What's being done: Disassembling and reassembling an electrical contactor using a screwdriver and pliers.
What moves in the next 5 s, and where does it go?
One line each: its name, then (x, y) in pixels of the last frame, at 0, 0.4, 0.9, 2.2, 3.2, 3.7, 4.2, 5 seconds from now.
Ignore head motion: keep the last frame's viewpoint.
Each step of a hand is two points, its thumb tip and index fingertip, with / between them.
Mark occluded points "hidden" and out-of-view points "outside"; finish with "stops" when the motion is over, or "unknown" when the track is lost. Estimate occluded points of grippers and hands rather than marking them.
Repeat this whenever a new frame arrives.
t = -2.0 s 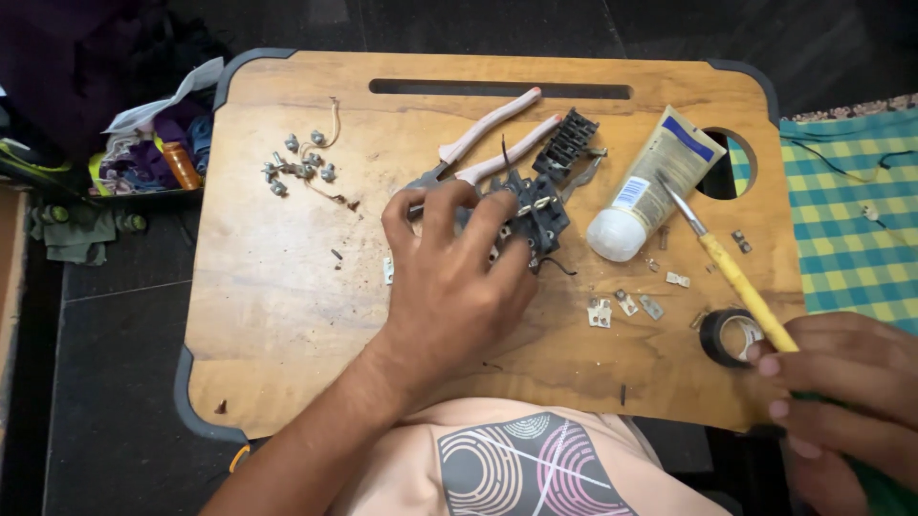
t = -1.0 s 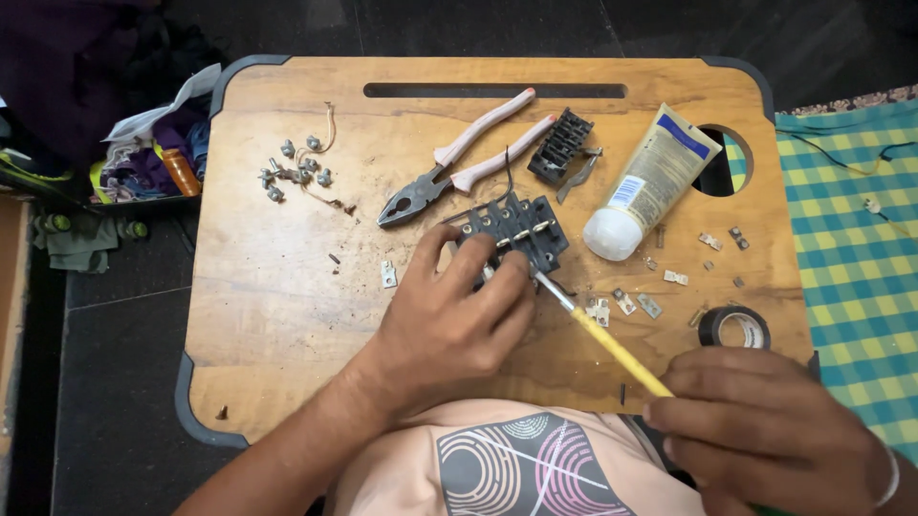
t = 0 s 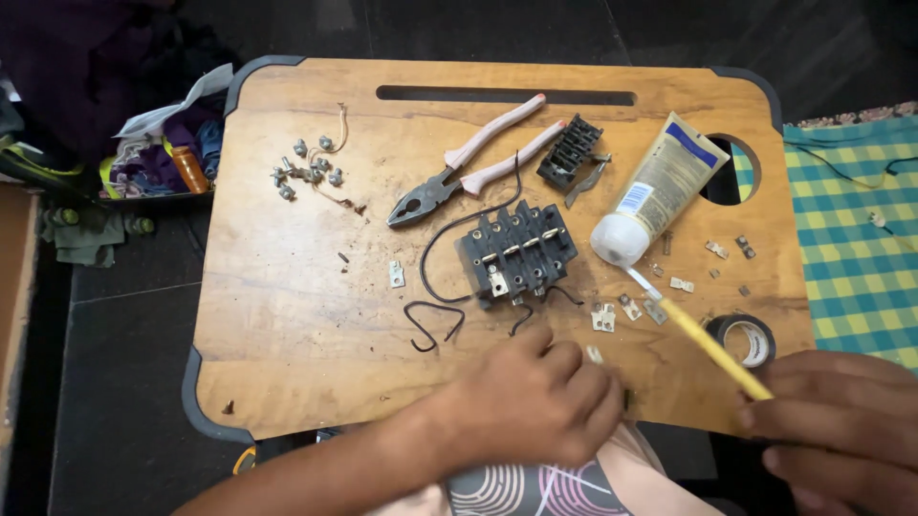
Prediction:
dark grey contactor body: (518, 254) (518, 254) (518, 254) (518, 254) (518, 254) (526, 251) (529, 244) (541, 267)
green screwdriver handle: hidden hidden hidden hidden (858, 467) (846, 465) (837, 448) (638, 296)
yellow-sleeved screwdriver shaft: (703, 340) (715, 309) (632, 378) (684, 359) (682, 296) (676, 295) (674, 268) (583, 127)
small metal terminal plate: (595, 355) (637, 331) stops
left hand: (600, 400)/(606, 374) (639, 380)/(639, 358) (520, 377)/(508, 364) (520, 326)/(516, 312) (486, 312)/(446, 214) (499, 303)/(474, 221) (483, 251)/(482, 261) (474, 238)/(497, 280)
right hand: (774, 477)/(779, 453) (787, 462)/(790, 434) (727, 511)/(734, 480) (743, 478)/(740, 443) (768, 423)/(762, 406) (756, 411)/(749, 404) (748, 386)/(742, 384) (590, 270)/(621, 258)

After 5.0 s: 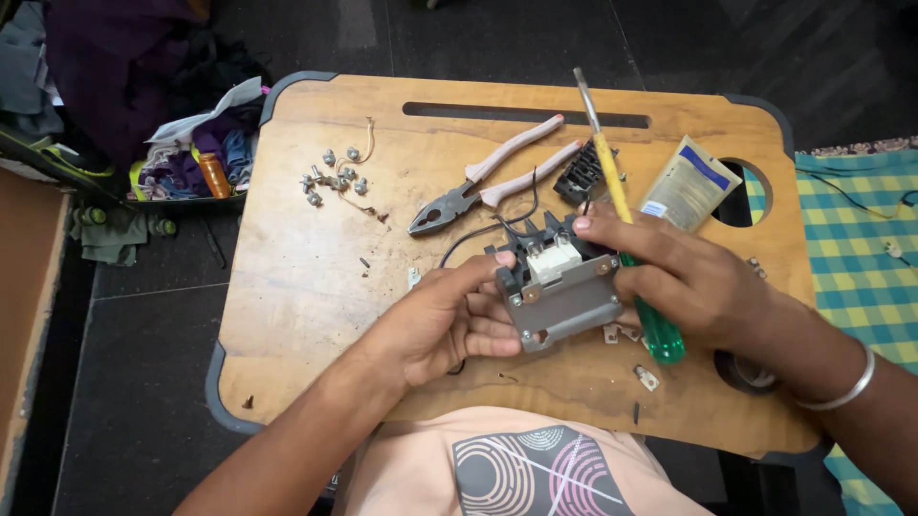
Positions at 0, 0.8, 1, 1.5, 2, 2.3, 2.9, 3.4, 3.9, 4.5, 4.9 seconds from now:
dark grey contactor body: (559, 287) (544, 289) (540, 285) (540, 274) (535, 254) (528, 222) (514, 206) (529, 222) (552, 269) (546, 289) (540, 268)
green screwdriver handle: (654, 318) (643, 301) (638, 298) (825, 246) hidden hidden hidden hidden hidden hidden hidden
yellow-sleeved screwdriver shaft: (604, 155) (563, 188) (564, 179) (669, 219) (692, 169) (720, 159) (709, 167) (705, 169) (696, 177) (687, 247) (688, 285)
left hand: (495, 256)/(516, 298) (525, 374)/(488, 237) (499, 331)/(489, 235) (499, 315)/(488, 228) (512, 288)/(488, 222) (482, 236)/(491, 231) (455, 222)/(495, 234) (481, 240)/(510, 247) (510, 315)/(495, 221) (503, 334)/(503, 246) (502, 326)/(524, 266)
right hand: (608, 292)/(638, 281) (586, 319)/(617, 282) (592, 310)/(612, 278) (772, 303)/(735, 225) (912, 99)/(904, 169) outside outside outside outside/(897, 193) outside outside/(913, 345)

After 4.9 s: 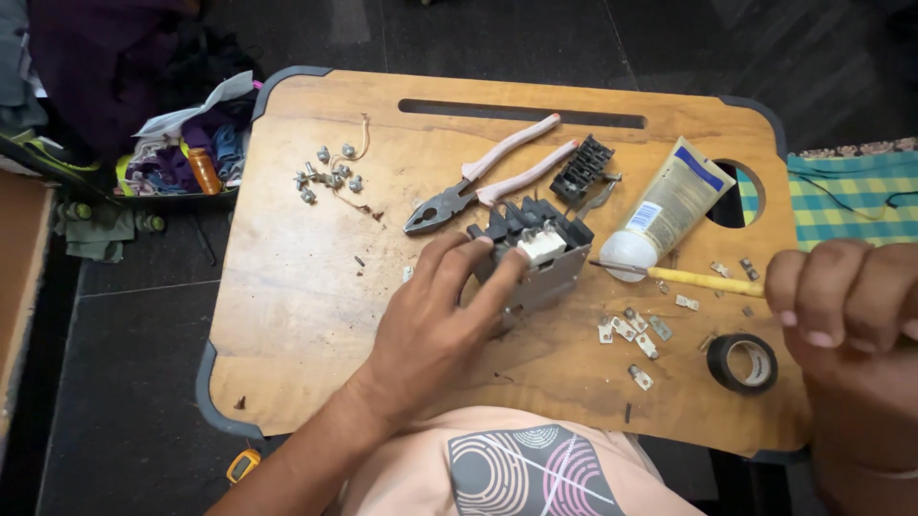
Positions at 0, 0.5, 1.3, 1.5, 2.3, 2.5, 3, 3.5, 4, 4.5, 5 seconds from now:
dark grey contactor body: (536, 258) (528, 261) (500, 275) (481, 270) (473, 260) stops
green screwdriver handle: hidden (857, 383) (809, 257) (776, 246) (755, 218) (742, 205) (839, 143) (701, 193) (699, 202) (697, 208) (641, 146)
yellow-sleeved screwdriver shaft: (681, 277) (729, 360) (658, 240) (632, 246) (621, 210) (577, 201) (595, 51) (509, 62) (505, 87) (512, 124) (455, 81)
beige tube with white cap: (667, 208) (667, 208) (667, 208) (667, 208) (667, 208) (667, 208) (667, 208) (667, 208) (667, 208) (667, 208) (650, 217)
left hand: (497, 317)/(520, 256) (469, 318)/(491, 281) (480, 328)/(527, 221) (470, 324)/(501, 203) (591, 315)/(594, 165) (644, 237)/(649, 196) (613, 116)/(571, 144) outside/(530, 73) (466, 28)/(535, 98) (532, 97)/(578, 167) (472, 49)/(519, 117)
right hand: (917, 303)/(898, 334) (879, 357)/(893, 398) (823, 258)/(797, 246) (777, 238)/(757, 224) (746, 211)/(740, 201) (727, 200)/(721, 187) (875, 154)/(874, 132) (691, 210)/(713, 187) (682, 214)/(710, 190) (663, 221)/(709, 203) (692, 256)/(629, 201)

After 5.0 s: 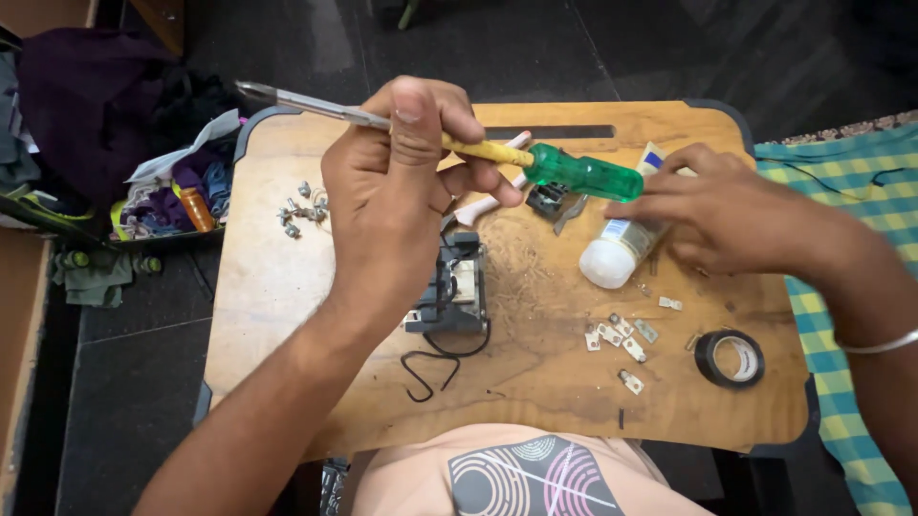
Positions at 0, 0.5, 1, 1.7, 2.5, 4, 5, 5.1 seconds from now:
green screwdriver handle: (584, 173) (559, 184) (596, 191) (606, 195) (713, 237) (686, 233) stops
yellow-sleeved screwdriver shaft: (402, 129) (371, 142) (401, 135) (413, 153) (601, 241) (573, 246) stops
beige tube with white cap: (631, 222) outside (889, 280) hidden hidden hidden hidden hidden
left hand: (409, 102)/(471, 153) (357, 110)/(423, 163) (396, 107)/(460, 167) (428, 132)/(481, 179) (487, 342)/(464, 209) (501, 345)/(465, 249) (495, 352)/(465, 249) (495, 351)/(465, 247)
right hand: (675, 257)/(608, 208) (911, 170)/outside (869, 274)/(902, 257) (668, 197)/(677, 155) (710, 248)/(701, 223) (682, 243)/(677, 223) stops

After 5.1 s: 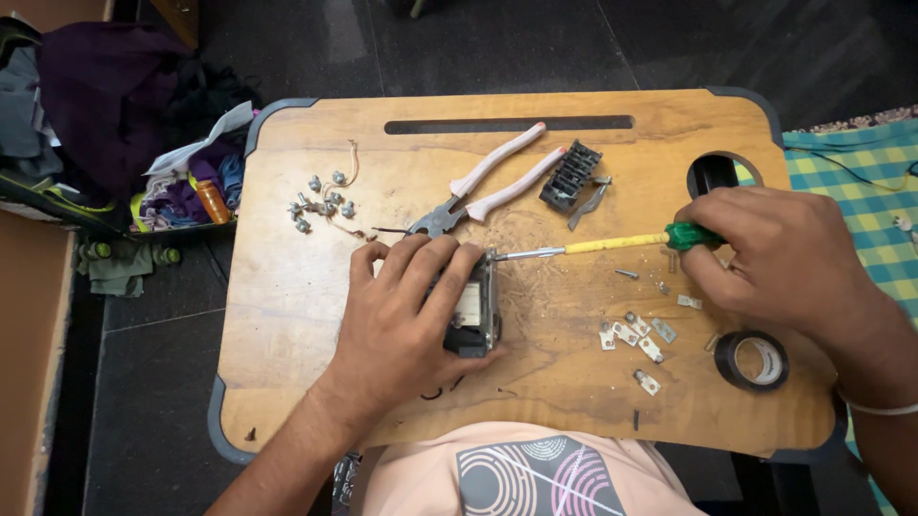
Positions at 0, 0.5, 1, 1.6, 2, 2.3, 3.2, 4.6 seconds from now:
green screwdriver handle: (697, 235) (698, 232) (717, 223) (703, 241) (704, 274) (719, 266) (692, 267) (691, 262)
left hand: (501, 355)/(470, 249) (506, 357)/(473, 252) (499, 356)/(468, 249) (492, 349)/(472, 237) (493, 352)/(467, 236) (490, 357)/(469, 248) (488, 356)/(477, 251) (494, 353)/(481, 227)
right hand: (697, 244)/(692, 225) (696, 240)/(693, 220) (704, 243)/(683, 225) (679, 261)/(664, 228) (680, 280)/(657, 269) (686, 286)/(678, 247) (660, 295)/(653, 255) (676, 243)/(656, 253)

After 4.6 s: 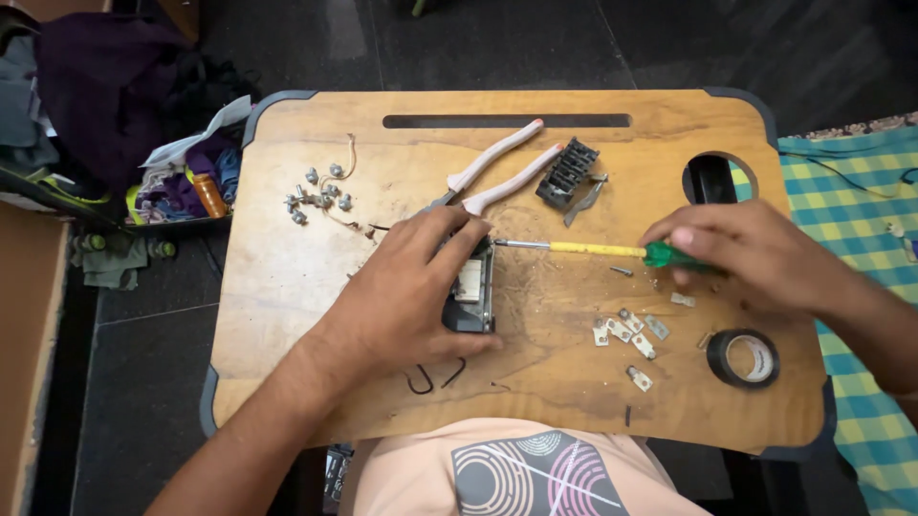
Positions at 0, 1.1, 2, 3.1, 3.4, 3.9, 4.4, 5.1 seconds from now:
dark grey contactor body: (463, 287) (443, 275) stops
green screwdriver handle: (686, 257) (704, 260) (698, 255) (706, 243) (710, 225) (701, 230) (704, 231) (687, 238)
left hand: (491, 344)/(479, 219) (606, 277)/(616, 258) (616, 268)/(635, 243) (604, 261)/(619, 235) (606, 266)/(611, 236) (611, 256)/(617, 237) (597, 265)/(612, 235) (605, 253)/(612, 230)
right hand: (671, 238)/(652, 248) (664, 274)/(674, 240) (718, 231)/(689, 247) (754, 189)/(696, 212) (720, 225)/(712, 210) (715, 222)/(709, 211) (760, 202)/(713, 209) (724, 211)/(703, 239)

